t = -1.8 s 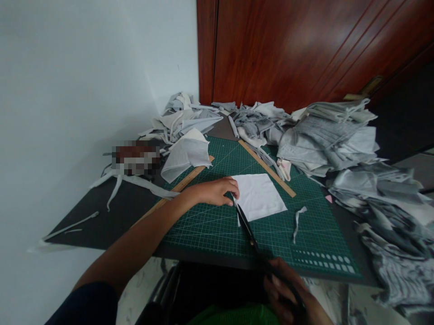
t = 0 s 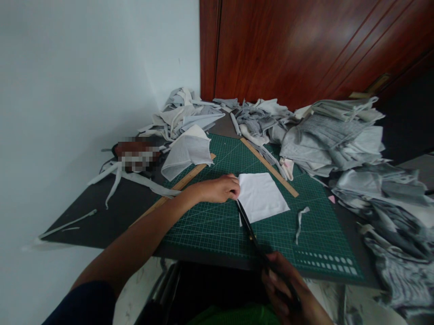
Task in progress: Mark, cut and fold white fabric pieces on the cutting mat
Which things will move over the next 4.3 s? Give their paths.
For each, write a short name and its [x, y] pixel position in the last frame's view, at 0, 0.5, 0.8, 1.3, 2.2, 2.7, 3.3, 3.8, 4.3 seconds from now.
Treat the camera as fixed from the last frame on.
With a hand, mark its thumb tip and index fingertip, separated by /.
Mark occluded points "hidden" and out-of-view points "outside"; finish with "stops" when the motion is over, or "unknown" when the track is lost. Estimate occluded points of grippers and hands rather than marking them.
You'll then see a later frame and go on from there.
black tailor's scissors: [254, 242] [253, 236] [253, 237] [253, 235] [253, 237] [253, 236] [254, 234] [252, 230] [250, 230]
left hand: [236, 197]/[233, 202] [236, 198]/[234, 200] [236, 194]/[239, 195] [232, 204]/[239, 197] [226, 198]/[238, 188] [226, 198]/[239, 189] [227, 198]/[239, 189] [227, 199]/[239, 189] [227, 199]/[237, 184]
right hand: [271, 267]/[265, 263] [268, 258]/[264, 258] [271, 258]/[265, 253] [268, 258]/[264, 256] [268, 260]/[262, 259] [267, 260]/[264, 257] [271, 256]/[266, 252] [264, 248]/[262, 247] [263, 250]/[262, 247]

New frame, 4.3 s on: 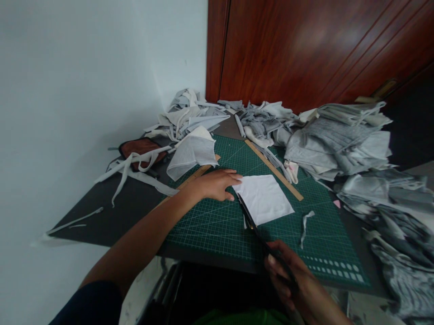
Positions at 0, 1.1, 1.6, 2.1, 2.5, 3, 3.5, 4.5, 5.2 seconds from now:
black tailor's scissors: [256, 232] [255, 229] [253, 228] [256, 232] [253, 227] [251, 223] stops
right hand: [269, 253]/[267, 250] [270, 248]/[268, 248] [268, 246]/[266, 247] [273, 253]/[268, 251] [265, 247]/[262, 246] [259, 237]/[257, 239] [262, 240]/[259, 240] [263, 241]/[260, 240] [267, 238]/[263, 237]

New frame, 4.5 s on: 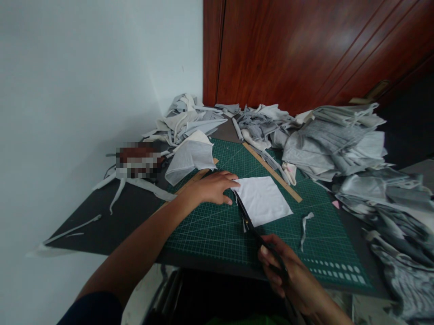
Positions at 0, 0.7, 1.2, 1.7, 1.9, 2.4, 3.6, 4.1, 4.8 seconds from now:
left hand: [230, 203]/[240, 189] [230, 204]/[233, 187] [229, 204]/[229, 194] [227, 203]/[234, 194] [225, 203]/[232, 194] [225, 203]/[230, 196] [225, 198]/[227, 194] stops
right hand: [262, 245]/[260, 244] [266, 242]/[263, 241] [262, 239]/[260, 239] [262, 239]/[260, 240] [262, 238]/[260, 239] [260, 237]/[259, 238] [263, 242]/[261, 242] [259, 234]/[258, 238] [257, 233]/[256, 236]

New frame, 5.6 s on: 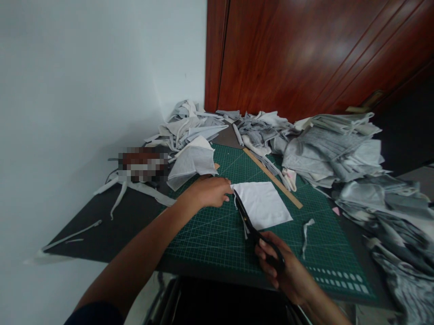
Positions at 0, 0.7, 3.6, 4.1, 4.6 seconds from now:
black tailor's scissors: [250, 227] [250, 229] [284, 278] [278, 275] [279, 274]
white fabric square: [262, 204] [263, 205] [240, 206] stops
left hand: [226, 199]/[227, 199] [225, 198]/[226, 199] [252, 242]/[260, 205] [252, 242]/[259, 204] [253, 246]/[263, 217]
right hand: [261, 237]/[258, 240] [256, 239]/[257, 240] outside/[289, 303] [303, 320]/[287, 298] unknown

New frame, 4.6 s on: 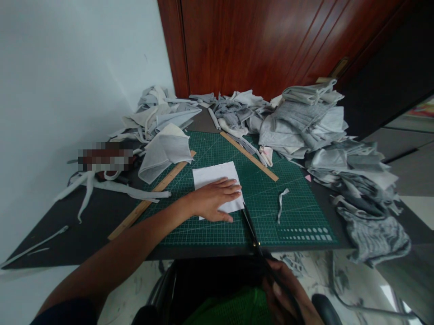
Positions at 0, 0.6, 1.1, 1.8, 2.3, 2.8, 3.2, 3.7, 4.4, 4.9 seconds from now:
black tailor's scissors: [256, 242] [256, 241] [256, 242] [256, 242] [258, 244] [253, 230] stops
left hand: [232, 224]/[241, 196] [237, 207]/[236, 182] [235, 208]/[232, 177] [235, 208]/[232, 178] [235, 208]/[232, 178] [236, 211]/[231, 178] [237, 212]/[232, 178] stops

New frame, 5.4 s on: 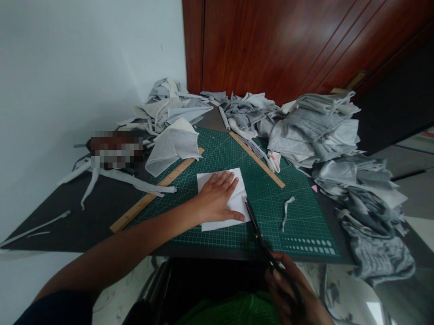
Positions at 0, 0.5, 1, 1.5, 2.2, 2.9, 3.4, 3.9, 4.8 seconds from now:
black tailor's scissors: [260, 239] [255, 230] [255, 228] [255, 229] stops
right hand: [274, 267]/[268, 259] [263, 255]/[260, 247] [262, 255]/[260, 246] [262, 256]/[260, 247] [262, 257]/[261, 247] [265, 258]/[263, 249] [263, 259]/[262, 248] [262, 260]/[260, 249] [265, 260]/[262, 250]

